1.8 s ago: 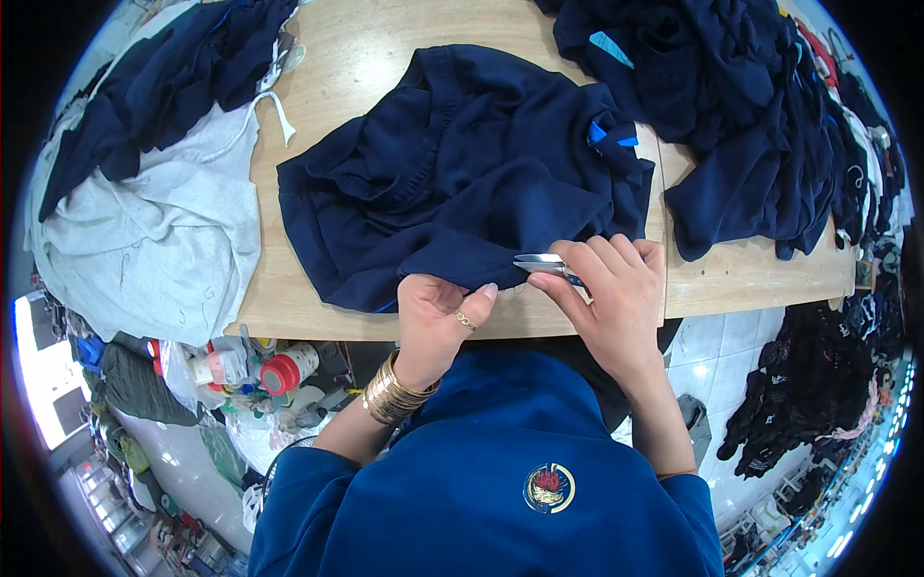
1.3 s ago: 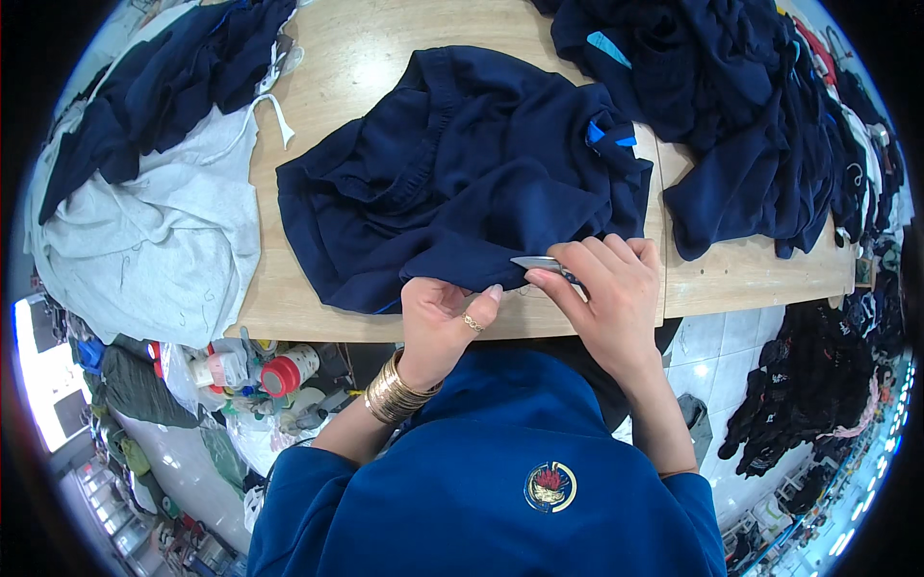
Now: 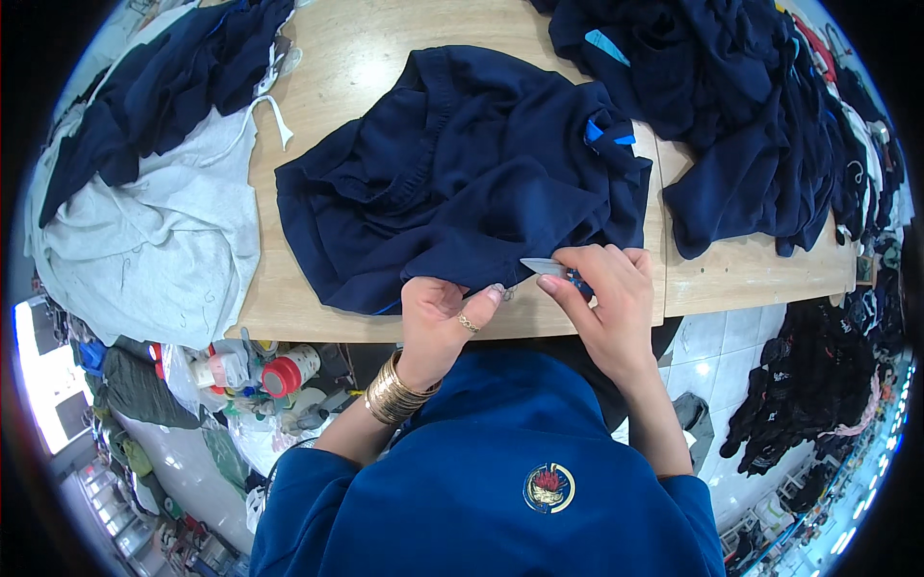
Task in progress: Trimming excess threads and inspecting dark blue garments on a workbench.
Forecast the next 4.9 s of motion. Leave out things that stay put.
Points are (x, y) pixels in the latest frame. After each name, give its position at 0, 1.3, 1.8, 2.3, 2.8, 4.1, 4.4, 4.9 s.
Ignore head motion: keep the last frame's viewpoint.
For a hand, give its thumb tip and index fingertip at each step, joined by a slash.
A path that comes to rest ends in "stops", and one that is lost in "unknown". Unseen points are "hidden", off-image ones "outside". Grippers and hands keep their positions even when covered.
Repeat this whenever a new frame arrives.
blue-handled thread snips: (562, 273) (549, 274) (568, 287) (579, 346) (583, 278) (578, 272) (600, 258) (600, 265)
left hand: (497, 296)/(491, 264) (500, 298)/(498, 269) (501, 299)/(500, 266) (501, 296)/(500, 262) (494, 284)/(503, 263) (508, 280)/(524, 268) (494, 257)/(507, 247) (518, 280)/(520, 266)
right hand: (540, 280)/(561, 265) (528, 283)/(552, 260) (517, 297)/(525, 254) (543, 349)/(542, 331) (538, 277)/(542, 243) (536, 272)/(535, 252) (551, 251)/(548, 251) (542, 266)/(550, 247)

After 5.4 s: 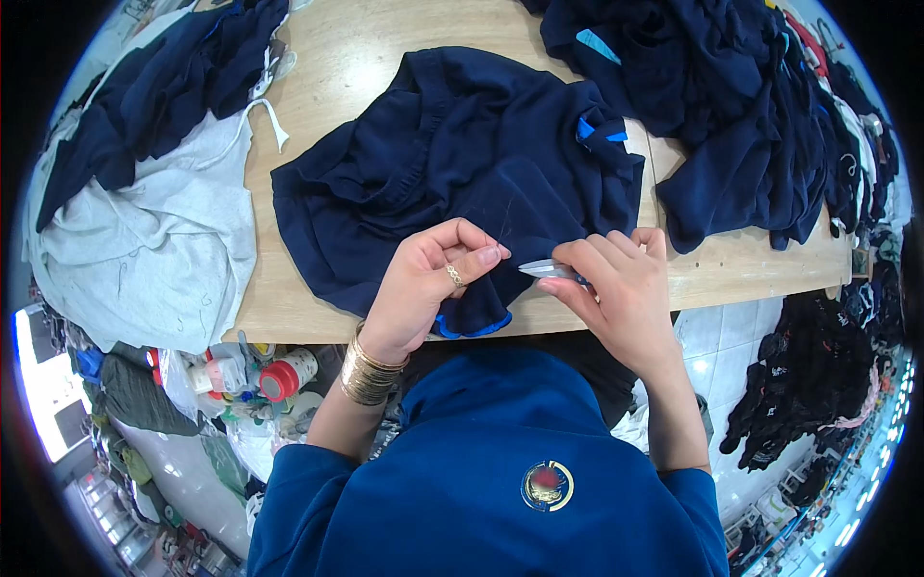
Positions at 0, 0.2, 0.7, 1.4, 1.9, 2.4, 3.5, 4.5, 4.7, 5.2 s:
blue-handled thread snips: (559, 271) (554, 269) (553, 267) (542, 266) (577, 257) (609, 263) (655, 305) (546, 290) (572, 279) (600, 251)
left hand: (490, 250)/(493, 252) (501, 252)/(498, 254) (491, 252)/(494, 254) (496, 250)/(499, 257) (472, 231)/(481, 233) (455, 230)/(461, 236) (528, 317)/(523, 303) (431, 272)/(440, 267) (427, 273)/(431, 267) (411, 314)/(427, 302)
right hand: (542, 286)/(569, 262) (539, 283)/(565, 261) (538, 282)/(565, 259) (529, 277)/(558, 264) (528, 264)/(554, 243) (584, 268)/(591, 278) (640, 296)/(638, 277) (512, 311)/(519, 299) (525, 294)/(534, 284) (559, 255)/(555, 259)

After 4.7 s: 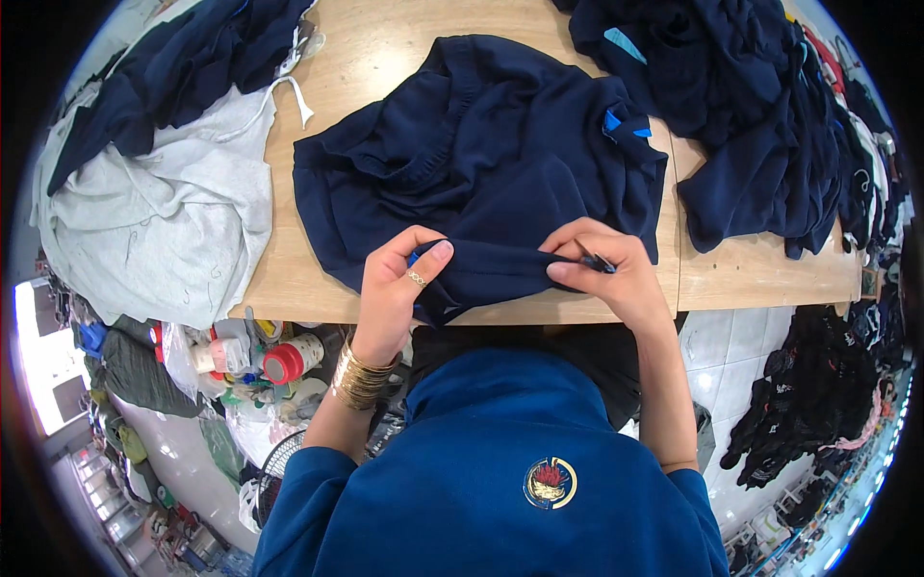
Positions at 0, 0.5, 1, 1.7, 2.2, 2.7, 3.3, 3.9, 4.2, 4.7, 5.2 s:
navy shorts with blue trim: (482, 175) (483, 171) (486, 172) (507, 178) (515, 177) (521, 175) (533, 172) (529, 175) stops
blue-handled thread snips: (595, 263) (625, 234) (697, 204) (700, 205) (700, 200) (634, 286) (615, 289) (629, 286) (635, 296) (636, 295) (610, 331)
left hand: (448, 248)/(452, 243) (428, 291)/(445, 280) (417, 278)/(434, 280) (562, 264)/(575, 267) (560, 288)/(571, 287) (553, 259)/(562, 241) (573, 265)/(572, 229) (583, 307)/(584, 252) (571, 272)/(573, 261) (567, 280)/(559, 214) (574, 261)/(592, 249)
right hand: (547, 275)/(556, 266) (584, 235)/(579, 240) (671, 193)/(664, 196) (661, 186)/(652, 187) (668, 184)/(658, 186) (611, 287)/(635, 248) (597, 290)/(625, 279) (589, 293)/(594, 280) (590, 299)/(598, 299) (603, 290)/(605, 283) (584, 339)/(604, 331)

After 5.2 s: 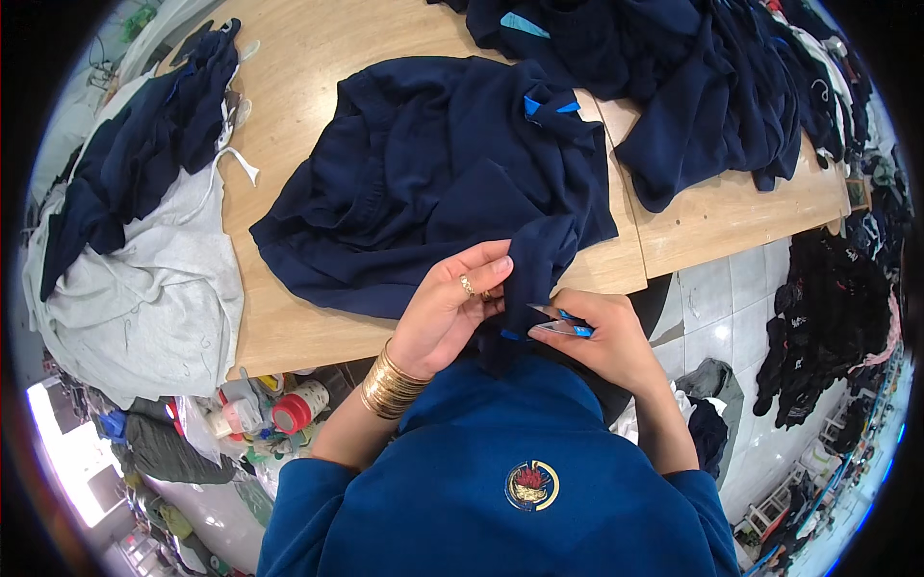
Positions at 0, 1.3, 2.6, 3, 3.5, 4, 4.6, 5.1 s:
navy shorts with blue trim: (437, 193) (444, 196) (435, 187) (411, 191) (405, 194) (412, 193) (417, 191) (429, 187)
blue-handled thread snips: (566, 323) (562, 279) (657, 245) (605, 174) (487, 237) (550, 210) (606, 173) (659, 84)
left hand: (505, 263)/(527, 245) (524, 269)/(516, 234) (284, 229)/(273, 212) (356, 212)/(359, 193) (360, 258)/(372, 250) (402, 381)/(418, 340) (437, 299)/(451, 282) (511, 226)/(506, 195)
right hand: (541, 336)/(559, 324) (546, 291)/(573, 273) (640, 228)/(649, 226) (578, 172)/(580, 163) (461, 256)/(468, 253) (522, 219)/(525, 221) (570, 172)/(573, 162) (616, 89)/(605, 84)

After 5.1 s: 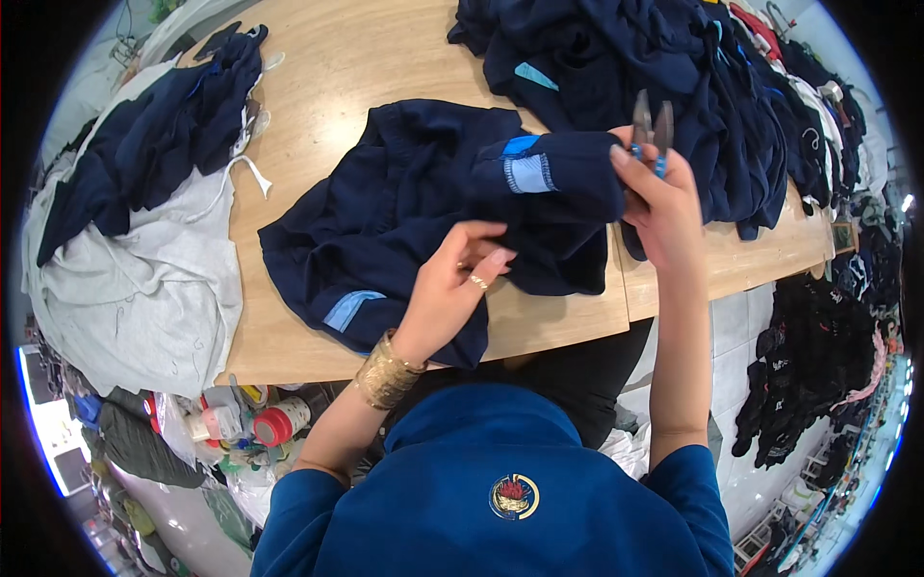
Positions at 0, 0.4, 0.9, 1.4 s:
navy shorts with blue trim: (437, 224) (459, 229) (468, 232) (445, 235)
blue-handled thread snips: (650, 144) (701, 216) (695, 225) (599, 265)
left hand: (506, 266)/(504, 237) (497, 221)/(463, 178) (450, 266)/(432, 252) (440, 263)/(435, 241)
right hand: (611, 148)/(602, 142) (668, 207)/(660, 202) (668, 225)/(663, 215) (578, 264)/(580, 246)

